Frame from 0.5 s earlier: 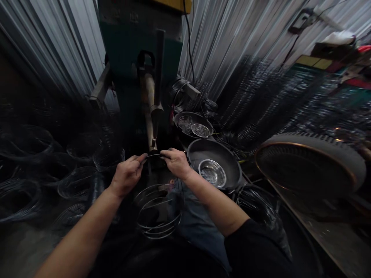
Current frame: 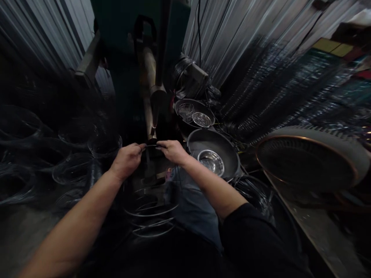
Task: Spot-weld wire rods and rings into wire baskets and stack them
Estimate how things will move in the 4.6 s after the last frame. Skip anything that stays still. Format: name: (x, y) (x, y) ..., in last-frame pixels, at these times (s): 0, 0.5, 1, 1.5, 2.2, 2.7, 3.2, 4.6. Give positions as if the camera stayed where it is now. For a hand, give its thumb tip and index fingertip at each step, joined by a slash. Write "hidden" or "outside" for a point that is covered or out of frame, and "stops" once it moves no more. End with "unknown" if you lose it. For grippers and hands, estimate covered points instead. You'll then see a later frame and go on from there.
wire basket frame: (151, 195) (148, 190) (150, 192) (147, 183) (147, 197) (155, 198) (156, 201) (158, 183)
left hand: (144, 151)/(147, 149) (137, 154)/(138, 151) (142, 165)/(140, 162) (166, 183)/(165, 169) (141, 167)/(144, 157) (144, 159)/(144, 149) (148, 157)/(149, 153) (147, 133)/(150, 132)
right hand: (158, 148)/(154, 146) (158, 155)/(158, 153) (158, 155)/(156, 151) (153, 170)/(155, 166) (161, 165)/(156, 156) (162, 151)/(158, 148) (163, 153)/(158, 151) (160, 132)/(156, 132)

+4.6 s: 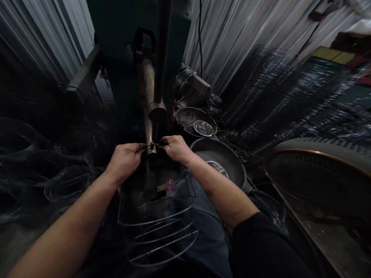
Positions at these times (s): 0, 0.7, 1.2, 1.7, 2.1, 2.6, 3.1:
wire basket frame: (158, 208) (158, 206) (158, 200) (155, 207) (152, 204) stops
left hand: (146, 149)/(150, 147) (146, 148)/(150, 146) (144, 150)/(144, 145) (140, 156)/(138, 149) (138, 150)/(137, 146) stops
right hand: (160, 146)/(156, 147) (161, 145)/(157, 145) (162, 146)/(161, 144) (166, 149)/(166, 145) (168, 145)/(168, 143) (168, 146)/(169, 143) (167, 145)/(172, 144)

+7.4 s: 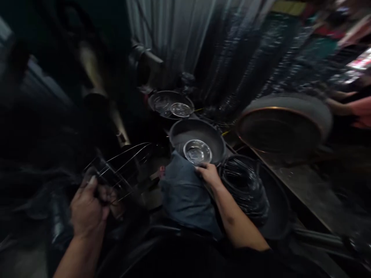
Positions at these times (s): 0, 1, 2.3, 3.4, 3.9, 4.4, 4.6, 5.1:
wire basket frame: (116, 174) (119, 173) (115, 162) (108, 157) (108, 154) (100, 163) (99, 164) (101, 160)
short wire piece: (196, 166) (129, 164) (123, 152) (115, 144) hidden hidden hidden hidden
left hand: (95, 178)/(97, 175) (88, 189)/(92, 187) (119, 161)/(116, 153) (113, 147)/(112, 147) (114, 142)/(112, 142) (110, 141)/(109, 140) stops
right hand: (195, 167)/(194, 167) (132, 164)/(134, 164) (125, 154)/(129, 155) (116, 147)/(119, 145) (113, 169)/(114, 168) (104, 173)/(106, 171) stops

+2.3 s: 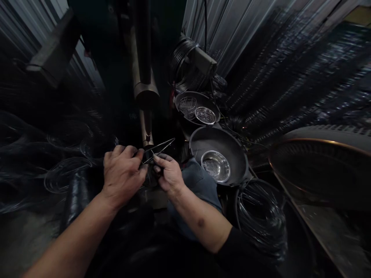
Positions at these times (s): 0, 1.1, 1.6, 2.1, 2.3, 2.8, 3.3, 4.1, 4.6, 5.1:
wire basket frame: (142, 162) (137, 156) (136, 152) (128, 160) (127, 161) (128, 157) (126, 216) (139, 189) (145, 176) (129, 185)
short wire piece: (152, 154) (147, 144) hidden hidden hidden hidden hidden hidden hidden hidden
left hand: (146, 162)/(143, 152) (142, 146)/(141, 145) (144, 141)/(141, 139) (141, 139)/(138, 136) (142, 139)/(138, 136) (142, 140)/(139, 135) (101, 269)/(95, 222) unknown
right hand: (154, 157)/(157, 158) (148, 148)/(150, 146) (140, 170)/(140, 169) (132, 174)/(132, 171) (130, 173)/(132, 172) (131, 173)/(131, 173) (135, 186)/(139, 190) (217, 159)/(217, 159) (213, 163)/(215, 162) (217, 172)/(217, 171)

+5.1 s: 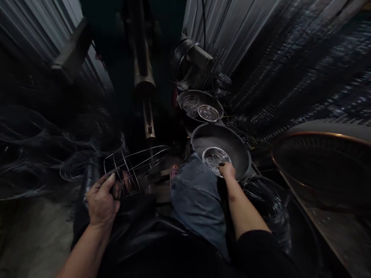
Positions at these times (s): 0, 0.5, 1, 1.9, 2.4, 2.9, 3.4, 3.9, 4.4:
wire basket frame: (130, 170) (123, 169) (128, 170) (142, 169) (150, 165) (139, 152) (133, 146) stops
short wire piece: hidden (216, 170) (165, 159) (154, 156) (157, 154) (150, 140) (148, 134) (148, 130) (150, 129)
left hand: (115, 174)/(117, 174) (106, 176)/(109, 176) (111, 176)/(113, 178) (120, 181)/(119, 180) (151, 162)/(152, 155) (143, 149)/(142, 144) (143, 141)/(142, 137) (143, 135)/(142, 135) (142, 134)/(141, 135)
right hand: (218, 167)/(218, 166) (215, 169)/(216, 170) (170, 160)/(174, 163) (157, 158)/(159, 159) (159, 155)/(162, 158) (152, 143)/(156, 146) (148, 136)/(152, 139) (149, 130)/(153, 132) (150, 131)/(153, 132)

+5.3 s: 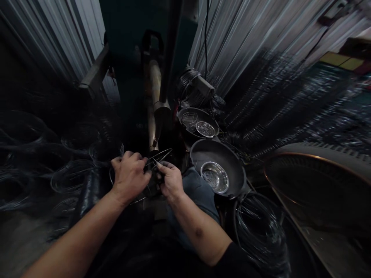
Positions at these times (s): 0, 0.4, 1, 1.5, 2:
wire basket frame: (139, 174) (141, 166) (141, 157) (142, 159) (136, 157)
short wire piece: (155, 161) (157, 150) (157, 143) (157, 142) hidden
left hand: (149, 168)/(147, 167) (151, 157)/(150, 156) (150, 149)/(150, 149) (152, 148)/(150, 148) (152, 145)/(149, 143)
right hand: (156, 163)/(159, 166) (157, 153)/(159, 154) (157, 144)/(161, 147) (159, 145)/(161, 147) (139, 174)/(137, 173)

